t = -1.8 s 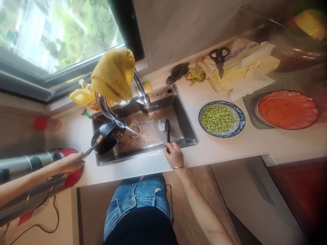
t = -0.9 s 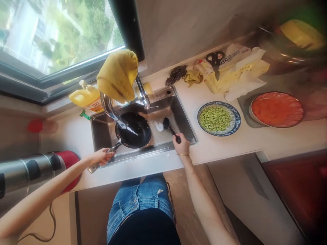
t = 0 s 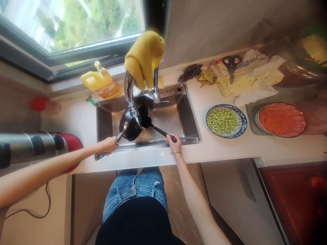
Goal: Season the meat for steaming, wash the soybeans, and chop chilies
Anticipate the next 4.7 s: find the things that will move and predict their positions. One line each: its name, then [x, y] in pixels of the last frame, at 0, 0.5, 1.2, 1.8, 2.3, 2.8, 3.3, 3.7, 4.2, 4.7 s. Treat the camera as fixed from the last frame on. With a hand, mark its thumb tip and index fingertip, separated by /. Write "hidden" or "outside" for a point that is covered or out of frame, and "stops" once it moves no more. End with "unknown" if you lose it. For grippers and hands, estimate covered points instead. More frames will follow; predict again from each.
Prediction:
black frying pan with metal handle: [133, 123] [131, 124] [130, 127] [127, 128] [130, 128] [144, 125] [155, 125] stops
black spatula: [157, 129] [156, 128] [154, 130] [156, 129] [147, 135] [158, 133] [164, 129] [163, 131] [152, 126] [161, 135]
left hand: [118, 146]/[117, 146] [119, 147]/[117, 148] [113, 148]/[108, 147] [107, 148]/[105, 146] [112, 146]/[111, 145] [121, 142]/[120, 140] [128, 140]/[127, 139] stops
right hand: [167, 134]/[168, 135] [161, 132]/[162, 133] [158, 139]/[158, 138] [164, 135]/[165, 136] [152, 143]/[149, 141] [162, 139]/[162, 135] [170, 139]/[172, 137] [168, 140]/[170, 138] [154, 134]/[156, 130] [168, 141]/[168, 141]

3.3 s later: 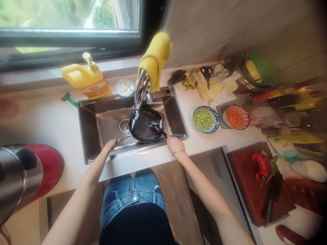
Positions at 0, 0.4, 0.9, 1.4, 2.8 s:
black spatula: [160, 130] [158, 132] [145, 127] [157, 136] [118, 130]
left hand: [119, 143]/[118, 143] [118, 144]/[117, 143] [118, 144]/[117, 142] [117, 144]/[117, 142] [124, 144]/[123, 148]
right hand: [167, 139]/[167, 137] [164, 140]/[165, 138] [149, 135]/[149, 131] [165, 141]/[163, 141] unknown

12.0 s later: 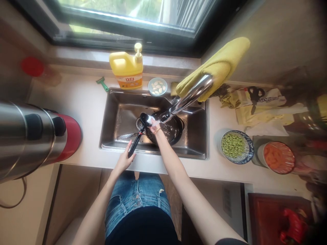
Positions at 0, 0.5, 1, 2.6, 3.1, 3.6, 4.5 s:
black frying pan with metal handle: [166, 129] [166, 129] [166, 129] [165, 129] [163, 128] [159, 126] [157, 129]
black spatula: [139, 135] [141, 135] [138, 141] [91, 116] stops
small white dishcloth: [151, 120] [152, 122] [146, 121] hidden hidden [157, 143] [153, 117]
left hand: [135, 154]/[130, 141] [138, 152]/[132, 140] [129, 157]/[127, 143] [130, 137]/[129, 135] [127, 138]/[128, 137] [129, 124]/[129, 127] [142, 124]/[148, 120]
right hand: [150, 116]/[148, 117] [150, 120]/[147, 121] [146, 124]/[145, 122] unknown

